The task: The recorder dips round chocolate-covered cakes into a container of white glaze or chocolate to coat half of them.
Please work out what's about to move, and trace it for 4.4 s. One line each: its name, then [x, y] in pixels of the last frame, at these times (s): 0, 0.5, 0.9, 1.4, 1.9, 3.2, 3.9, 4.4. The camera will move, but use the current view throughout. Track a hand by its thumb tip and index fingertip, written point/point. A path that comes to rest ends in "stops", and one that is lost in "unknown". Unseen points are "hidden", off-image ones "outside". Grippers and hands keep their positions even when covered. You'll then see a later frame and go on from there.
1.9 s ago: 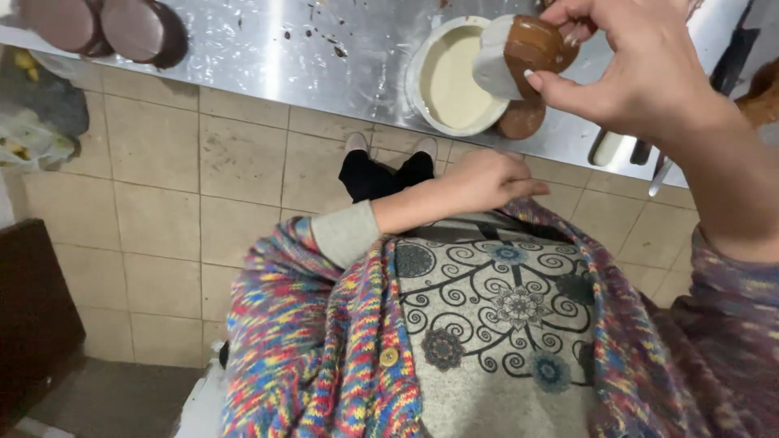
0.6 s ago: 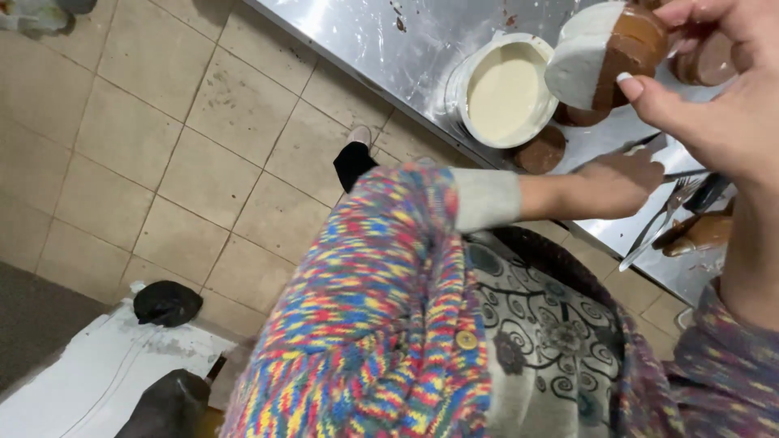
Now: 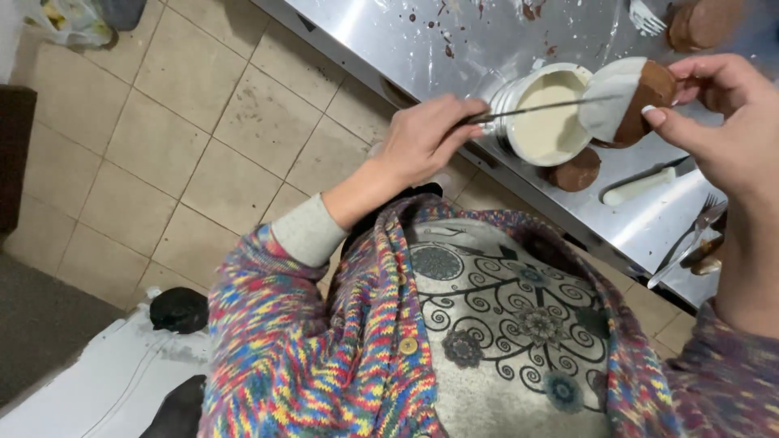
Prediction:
round chocolate cake, half white: [626, 101] [650, 112] [661, 113] [677, 106] [657, 82] outside [705, 36] [705, 36]
knife with dark wooden handle: [536, 108] [572, 101] [576, 106] [568, 125] [545, 144] [539, 125] [557, 142] [645, 121]
left hand: [478, 129]/[480, 106] [512, 115]/[521, 92] [513, 118]/[523, 96] [511, 134]/[519, 114] [510, 150]/[515, 133] [472, 150]/[481, 123] [481, 161]/[495, 136] [555, 166]/[566, 156]
right hand: [649, 114]/[675, 74] [649, 124]/[677, 83] [654, 129]/[681, 85] [661, 126]/[690, 78] [667, 118]/[700, 85] [610, 63]/[636, 32] [583, 151]/[622, 141] [569, 218]/[582, 197]

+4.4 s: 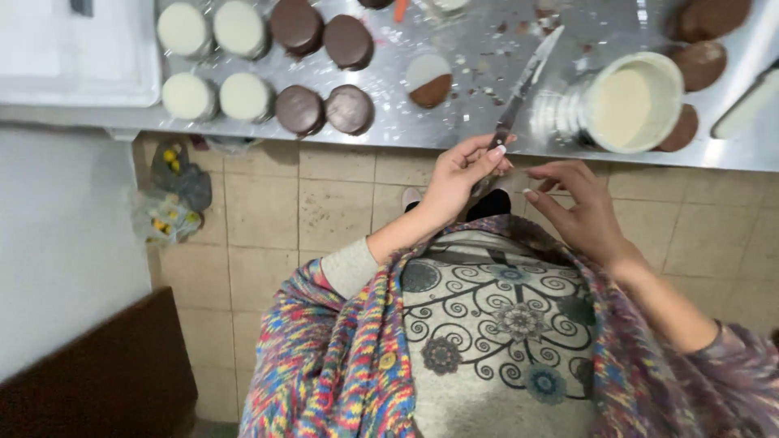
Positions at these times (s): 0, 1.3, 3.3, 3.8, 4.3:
knife with dark wooden handle: [517, 100] [745, 64] [689, 44] stops
round chocolate cake: [711, 17] [711, 17] [711, 17] [589, 79] [572, 87]
left hand: [497, 157]/[508, 143] [503, 121]/[511, 133] [455, 170]/[450, 151] [462, 163]/[459, 143] [460, 162]/[455, 143]
right hand: [529, 196]/[533, 172] [665, 107]/[668, 116] unknown

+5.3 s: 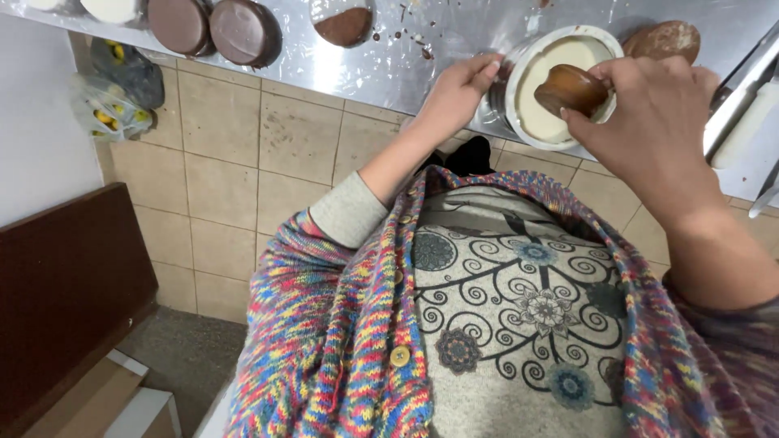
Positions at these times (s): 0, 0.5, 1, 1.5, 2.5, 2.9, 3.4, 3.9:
round chocolate cake: [571, 92] [550, 98] [539, 103] [532, 114] [549, 97] [539, 104] [534, 103] [527, 100]
container of white glaze: [560, 88] [548, 90] [543, 96] [534, 110] [531, 97] [534, 96] stops
left hand: [497, 71]/[503, 62] [488, 79]/[501, 55] [484, 94]/[496, 64] [473, 102]/[476, 71] [488, 107]/[493, 64] stops
right hand: [578, 118]/[605, 95] [554, 122]/[579, 91] [547, 127]/[567, 93] [538, 134]/[561, 100] [571, 125]/[585, 92] [546, 126]/[569, 100] [545, 119]/[560, 102] [543, 114]/[557, 101]

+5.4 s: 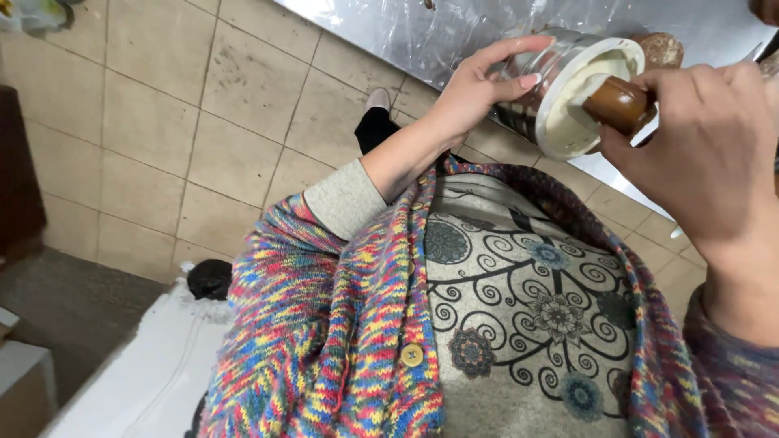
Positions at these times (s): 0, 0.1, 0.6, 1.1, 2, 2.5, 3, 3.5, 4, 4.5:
round chocolate cake: [611, 102] [615, 101] [618, 100] [619, 102] [624, 94] [625, 85] [613, 89] [609, 99] [611, 101] [616, 93]
right hand: [628, 134]/[655, 108] [633, 140]/[657, 110] [625, 132]/[661, 102] [627, 134]/[663, 104] [617, 129]/[656, 97] [625, 128]/[663, 100] [619, 131]/[655, 97] [617, 130]/[652, 94] [619, 130]/[657, 96] [629, 127]/[664, 95]

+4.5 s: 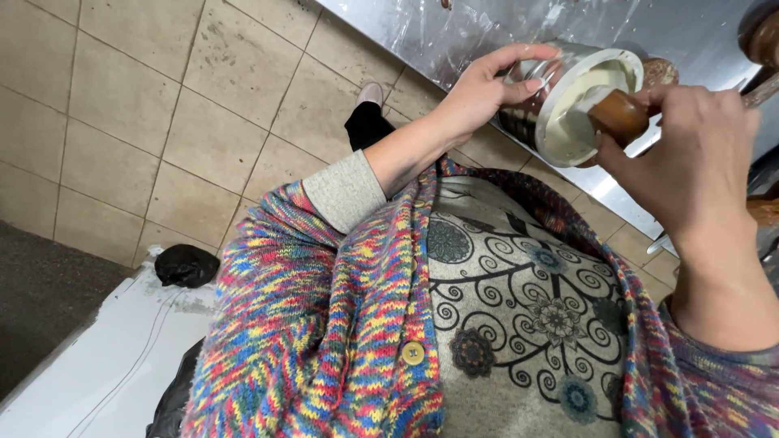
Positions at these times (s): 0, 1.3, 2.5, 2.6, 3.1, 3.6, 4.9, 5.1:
round chocolate cake: [611, 113] [612, 106] [607, 80] [606, 79] [617, 84] [620, 99] [647, 159] [644, 164]
container of white glaze: [572, 103] [567, 98] [622, 138] stops
left hand: [538, 86]/[558, 53] [528, 57]/[547, 40] [547, 156]/[580, 127] [546, 158]/[576, 130] [488, 166]/[485, 152] [462, 134]/[440, 130] [465, 134]/[451, 128] [466, 136]/[452, 130]
right hand: [620, 147]/[656, 119] [626, 140]/[659, 113] [630, 115]/[655, 83] [626, 114]/[653, 82] [630, 119]/[661, 83] [634, 135]/[667, 105] [641, 181]/[683, 162] [636, 185]/[679, 173]

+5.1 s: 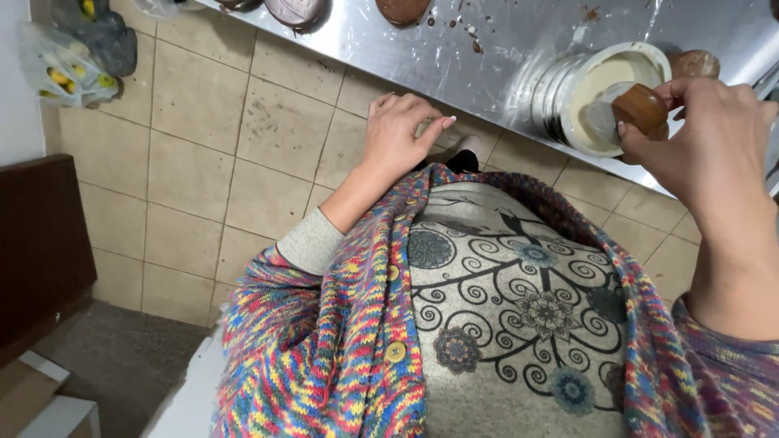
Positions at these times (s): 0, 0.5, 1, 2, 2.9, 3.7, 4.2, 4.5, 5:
round chocolate cake: [628, 112] [650, 115] outside hidden outside outside outside outside hidden
round chocolate cake with pale specks: [694, 67] [694, 67] [694, 67] [694, 67] [694, 67] [694, 67] [694, 67] [657, 42] [658, 45]
left hand: [449, 123]/[437, 121] [451, 125]/[440, 123] [451, 127]/[438, 123] [446, 115]/[435, 110] [442, 113]/[432, 114] [454, 119]/[446, 117] [465, 129]/[458, 122] stops
right hand: [632, 136]/[672, 114] [652, 145]/[686, 121] [658, 165]/[704, 140] [678, 108]/[727, 68] outside outside [713, 95]/[748, 83] [637, 69]/[688, 42] [640, 67]/[680, 39]

